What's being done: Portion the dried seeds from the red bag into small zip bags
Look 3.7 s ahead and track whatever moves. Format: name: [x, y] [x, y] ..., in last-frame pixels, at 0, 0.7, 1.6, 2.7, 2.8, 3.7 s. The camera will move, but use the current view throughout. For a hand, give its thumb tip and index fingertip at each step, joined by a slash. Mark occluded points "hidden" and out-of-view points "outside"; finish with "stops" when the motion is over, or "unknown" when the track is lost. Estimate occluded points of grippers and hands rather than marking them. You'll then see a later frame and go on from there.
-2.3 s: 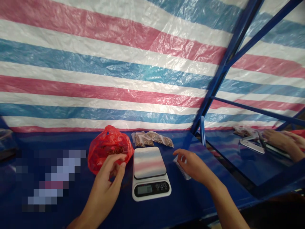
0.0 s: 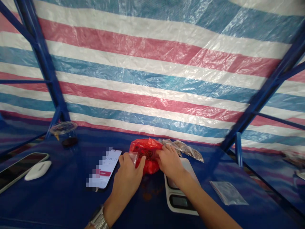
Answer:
red plastic bag of seeds: [146, 155] [150, 153] [149, 155] [154, 162] stops
small clear zip bag: [133, 159] [140, 156] [135, 153] [139, 156] [141, 158] [144, 159]
small clear scoop cup: hidden hidden [154, 161] [156, 152] [155, 151] [152, 156]
left hand: [141, 157]/[135, 159] [143, 166]/[145, 152] [142, 163]/[141, 147] [149, 155]/[146, 152] [149, 156]/[148, 154] [149, 160]/[149, 158]
right hand: [158, 158]/[157, 157] [158, 156]/[153, 150] [157, 165]/[148, 161] [158, 158]/[154, 152] [157, 156]/[153, 150] [155, 159]/[144, 149]

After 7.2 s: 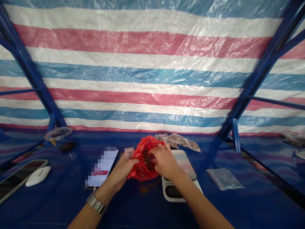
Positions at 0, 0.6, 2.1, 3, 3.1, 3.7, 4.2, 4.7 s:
small clear zip bag: [129, 153] [126, 154] [135, 152] [132, 151] [131, 151] [128, 153] [129, 156] [130, 156]
left hand: [143, 162]/[144, 156] [140, 156]/[135, 151] [140, 156]/[139, 155] [139, 155]/[139, 156] [139, 154]/[139, 156] [138, 155]/[133, 151] [143, 163]/[143, 156] [140, 157]/[137, 155]
right hand: [155, 161]/[149, 158] [154, 160]/[151, 160] [153, 154]/[151, 150] [153, 156]/[152, 152] [153, 156]/[151, 152] [158, 157]/[154, 154] [158, 165]/[152, 161] [153, 159]/[147, 155]

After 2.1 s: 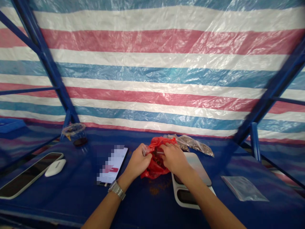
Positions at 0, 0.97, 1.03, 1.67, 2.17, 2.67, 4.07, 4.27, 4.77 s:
small clear zip bag: [145, 151] [142, 150] [142, 150] [138, 151] [140, 155] [140, 154] [142, 161] [141, 158] [139, 156]
small clear scoop cup: [160, 151] [162, 154] [162, 154] [165, 155] [163, 161] [158, 156] [164, 163] [165, 164] [163, 163]
left hand: [149, 156]/[149, 154] [150, 154]/[150, 155] [149, 154]/[149, 155] [148, 155]/[143, 150] [154, 163]/[154, 155] [151, 157]/[147, 154] [151, 169]/[149, 165] [149, 167]/[148, 160] [154, 166]/[155, 158]
right hand: [163, 154]/[160, 150] [163, 156]/[161, 152] [162, 156]/[161, 153] [168, 158]/[164, 154] [168, 166]/[162, 162] [164, 160]/[158, 155] [168, 167]/[162, 164] [171, 167]/[164, 163] [167, 168]/[162, 164]

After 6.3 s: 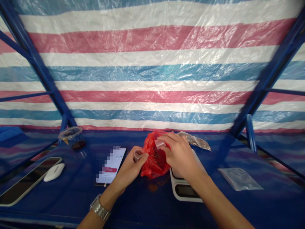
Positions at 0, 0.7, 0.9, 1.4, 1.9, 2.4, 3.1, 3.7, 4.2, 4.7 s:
red plastic bag of seeds: [155, 155] [157, 148] [159, 145] [154, 146] [154, 152] [154, 155] [156, 155] [154, 156] [156, 156] [160, 152]
small clear zip bag: [138, 156] [140, 153] [138, 153] [130, 151] [133, 156] [129, 155] [131, 156] [129, 155] [131, 154] [136, 157]
small clear scoop cup: [160, 144] [161, 149] [164, 143] [165, 141] [149, 157] [152, 157] [156, 157] [153, 158] [154, 157] [147, 151]
left hand: [149, 153]/[146, 155] [147, 157]/[146, 152] [144, 157]/[143, 154] [137, 158]/[134, 152] [141, 165]/[139, 155] [138, 165]/[138, 158] [146, 158]/[145, 156] [140, 157]/[136, 156] [144, 159]/[142, 155] [145, 156]/[140, 155]
right hand: [164, 146]/[156, 142] [167, 152]/[161, 147] [170, 145]/[165, 142] [170, 143]/[164, 140] [154, 154]/[149, 155] [157, 155]/[152, 151] [163, 160]/[154, 156] [159, 159]/[150, 156] [158, 157]/[152, 154] [153, 154]/[146, 149]

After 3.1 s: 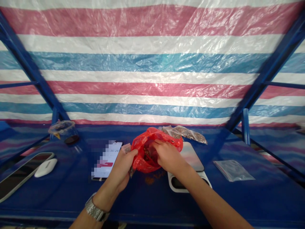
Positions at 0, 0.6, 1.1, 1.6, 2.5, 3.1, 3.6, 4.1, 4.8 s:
red plastic bag of seeds: [152, 149] [150, 150] [152, 150] [156, 146] [154, 147] [154, 148] [155, 147] [154, 148] [158, 143]
small clear zip bag: [126, 150] [124, 149] [127, 149] [132, 151] [132, 150] [129, 149] [132, 150] [130, 149] [136, 152]
small clear scoop cup: [152, 151] [149, 152] [151, 151] [144, 144] [150, 147] [153, 147] [151, 151] [153, 149] [139, 148]
left hand: [142, 152]/[141, 150] [136, 152]/[132, 150] [140, 154]/[138, 149] [141, 151]/[136, 150] [138, 155]/[135, 150] [137, 153]/[132, 149] [140, 158]/[136, 149] [137, 156]/[134, 146] [143, 153]/[140, 150]
right hand: [160, 154]/[151, 150] [156, 153]/[146, 150] [154, 151]/[149, 148] [149, 148]/[142, 144] [154, 148]/[147, 145] [160, 150]/[151, 145] [158, 156]/[149, 153] [155, 151]/[148, 150] [148, 150]/[134, 146]

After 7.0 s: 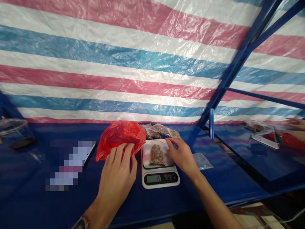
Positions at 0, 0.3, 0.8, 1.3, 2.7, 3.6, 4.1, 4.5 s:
small clear zip bag: [157, 155] [157, 155] [158, 154] [132, 151] [125, 149] [131, 145] [165, 136] [166, 138]
left hand: [132, 156]/[134, 146] [134, 174]/[143, 172] [137, 173]/[145, 171] [131, 150]/[134, 152] [122, 143]/[129, 149] [126, 152]/[128, 135] [109, 145]/[97, 134] [105, 143]/[97, 134]
right hand: [168, 140]/[165, 140] [168, 141]/[164, 140] [164, 140]/[162, 142] [133, 138]/[129, 134] [121, 137]/[118, 137] [136, 139]/[137, 138] [173, 129]/[174, 130] [172, 129]/[173, 131]

